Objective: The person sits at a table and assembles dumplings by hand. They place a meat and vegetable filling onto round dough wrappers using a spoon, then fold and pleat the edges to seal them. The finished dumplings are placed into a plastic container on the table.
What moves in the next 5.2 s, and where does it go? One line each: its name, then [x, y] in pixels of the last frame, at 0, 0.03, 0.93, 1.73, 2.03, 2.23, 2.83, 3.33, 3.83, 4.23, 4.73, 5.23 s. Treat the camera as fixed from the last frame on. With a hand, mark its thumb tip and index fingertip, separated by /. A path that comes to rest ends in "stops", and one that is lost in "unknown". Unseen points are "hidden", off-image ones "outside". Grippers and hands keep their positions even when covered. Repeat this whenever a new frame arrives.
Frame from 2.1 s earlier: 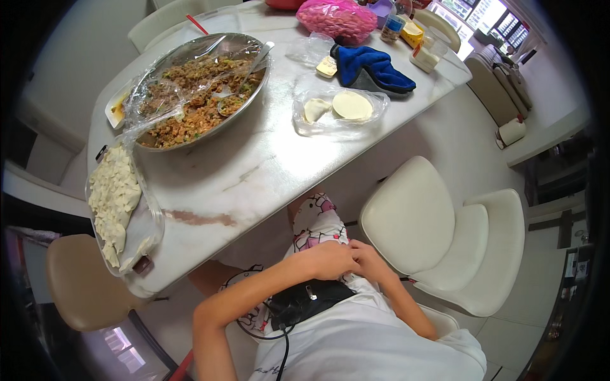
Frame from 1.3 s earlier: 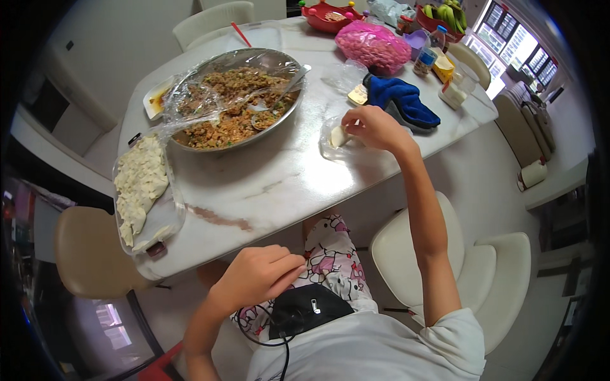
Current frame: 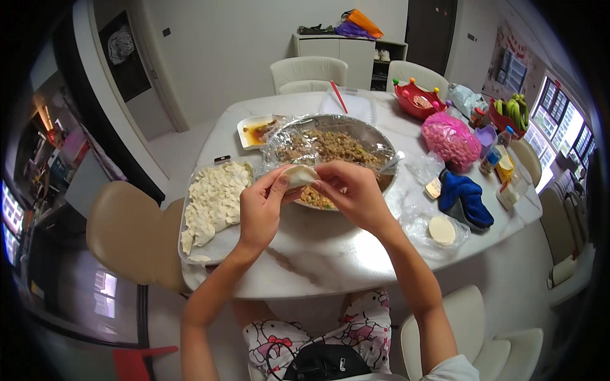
pleated white dumpling: [300, 176] [298, 176] [288, 201] [287, 202] [285, 201] [287, 199] [289, 199] [289, 201] [294, 203] [299, 199] [301, 205] [301, 210]
left hand: [285, 174]/[295, 166] [282, 173]/[293, 167] [287, 200]/[293, 188] [292, 209]/[286, 180] [291, 206]/[285, 181] [293, 202]/[285, 177] [283, 201]/[286, 187] [285, 201]/[288, 189] [290, 206]/[292, 194] [280, 195]/[292, 192] [293, 198]/[297, 192] [291, 196]/[300, 196]
right hand: [315, 184]/[316, 174] [313, 182]/[313, 174] [310, 207]/[299, 197] [308, 202]/[310, 193] [306, 199]/[307, 184] [307, 198]/[300, 177] [308, 205]/[297, 196] [305, 205]/[299, 199] [307, 204]/[306, 197] [309, 193]/[314, 187] [307, 200]/[305, 192] [311, 204]/[299, 197]

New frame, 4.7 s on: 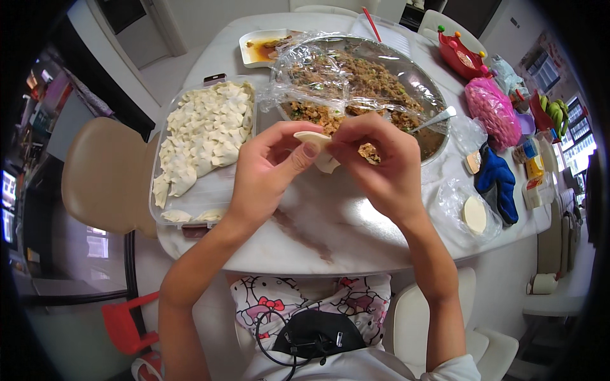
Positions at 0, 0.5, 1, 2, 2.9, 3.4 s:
pleated white dumpling: [320, 150] [318, 158] [319, 157] [319, 171] [328, 170] [310, 161]
left hand: [314, 143]/[320, 132] [311, 139]/[322, 138] [310, 143]/[317, 129] [311, 146]/[312, 138] [319, 156]/[314, 139] [320, 178]/[318, 159]
right hand: [335, 148]/[336, 135] [340, 155]/[325, 142] [335, 153]/[333, 140] [336, 159]/[328, 149] [333, 151]/[342, 125] [339, 149]/[334, 110]

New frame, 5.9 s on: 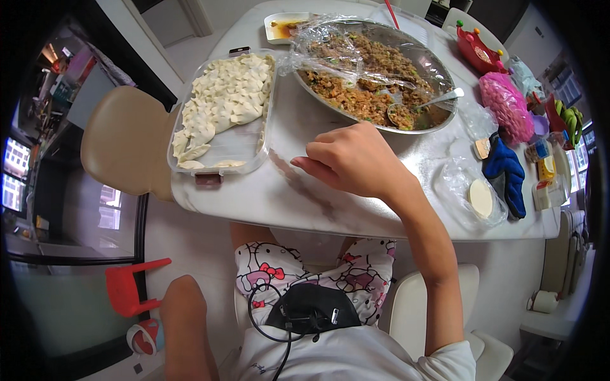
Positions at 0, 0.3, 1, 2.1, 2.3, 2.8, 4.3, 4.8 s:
pleated white dumpling: [194, 152] [194, 152] [186, 155] [168, 156] [178, 144] [171, 149] stops
round dough wrapper: [480, 197] [480, 197] [480, 197] [480, 197] [480, 197] [480, 197] [459, 192] [372, 179]
right hand: [293, 165]/[323, 169] [295, 165]/[324, 168] [297, 166]/[328, 167] [406, 193]/[412, 190] [475, 200]/[474, 198] [475, 186]/[471, 176] [480, 192]/[481, 187] [445, 98]/[450, 85]

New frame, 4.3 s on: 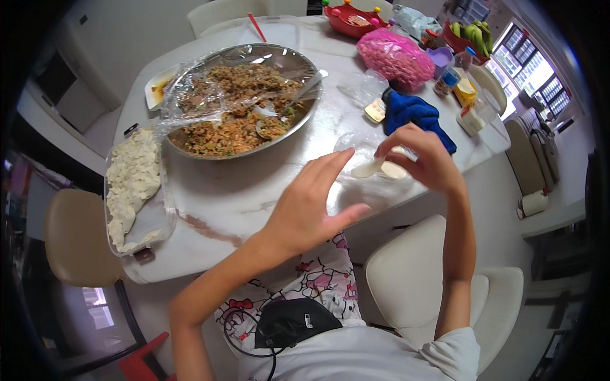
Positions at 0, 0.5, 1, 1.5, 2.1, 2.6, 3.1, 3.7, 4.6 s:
round dough wrapper: [368, 168] [274, 194] [262, 195] [252, 196] stops
metal spoon: [289, 103] [293, 102] [293, 105] [269, 104] [269, 120] [283, 113] [287, 128] [256, 163] [252, 159]
left hand: [361, 199]/[354, 160] [278, 182]/[290, 186] [255, 186]/[272, 182] [243, 195]/[256, 184] unknown
right hand: [387, 159]/[385, 154] [316, 86]/[319, 70] [308, 73]/[316, 73] [276, 97]/[277, 95] [283, 106]/[286, 107] [304, 71]/[298, 86] [315, 69]/[305, 83] [294, 171]/[293, 157] [294, 165]/[300, 155]

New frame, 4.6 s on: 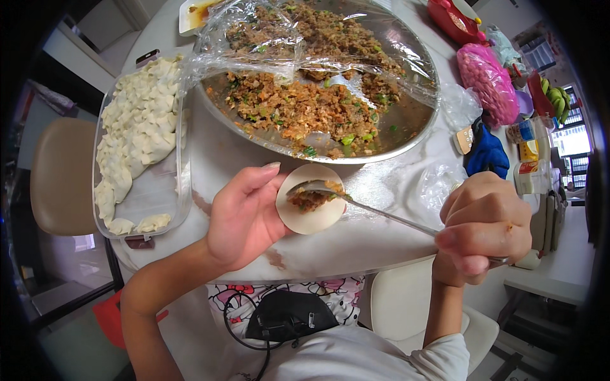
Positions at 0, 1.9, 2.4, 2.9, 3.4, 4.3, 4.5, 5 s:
round dough wrapper: [312, 199] [308, 198] [309, 199] [306, 198] [305, 199] [305, 197] [305, 197] [298, 201]
metal spoon: [381, 213] [411, 173] [342, 245] [343, 252] [315, 261] [307, 273] [317, 266] [311, 255]
left hand: [270, 159]/[327, 178] [269, 152]/[328, 172] [257, 143]/[328, 172] [254, 141]/[327, 173] [257, 145]/[328, 176] [263, 149]/[324, 175] stops
right hand: [460, 278]/[449, 237] [531, 193]/[496, 172] [435, 276]/[431, 237] [418, 283]/[420, 248] [401, 296]/[404, 260] [413, 308]/[417, 265] [408, 307]/[411, 261] [474, 280]/[459, 237]

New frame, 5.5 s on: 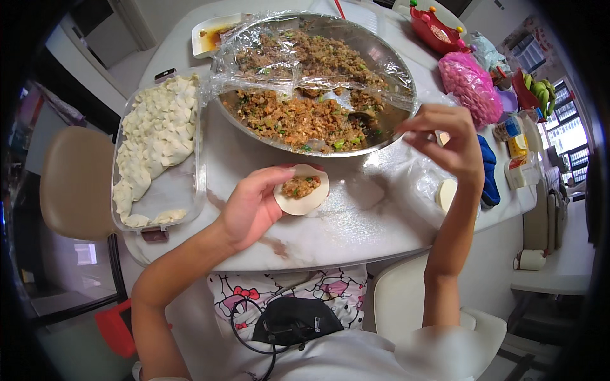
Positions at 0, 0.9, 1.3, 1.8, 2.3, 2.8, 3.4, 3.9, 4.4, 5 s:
round dough wrapper: [302, 189] [308, 192] [312, 189] [313, 194] [318, 194] [317, 190] [307, 183] [272, 157] [271, 152] [283, 163]
metal spoon: [386, 134] [318, 124] stops
left hand: [284, 167]/[311, 171] [303, 180]/[322, 174] [309, 183]/[329, 180] [309, 190]/[329, 177] [307, 193]/[316, 172] [310, 186]/[322, 176] [298, 198]/[312, 160] [265, 178]/[275, 142] [273, 170]/[281, 140] [289, 172]/[301, 144]
right hand: [409, 136]/[405, 130] [329, 224]/[318, 215] [329, 199]/[330, 191] [334, 191]/[334, 178] [331, 191]/[336, 173] [341, 190]/[340, 178] [337, 205]/[334, 192] [311, 167]/[318, 152] [307, 174]/[315, 149] [316, 163]/[318, 143]

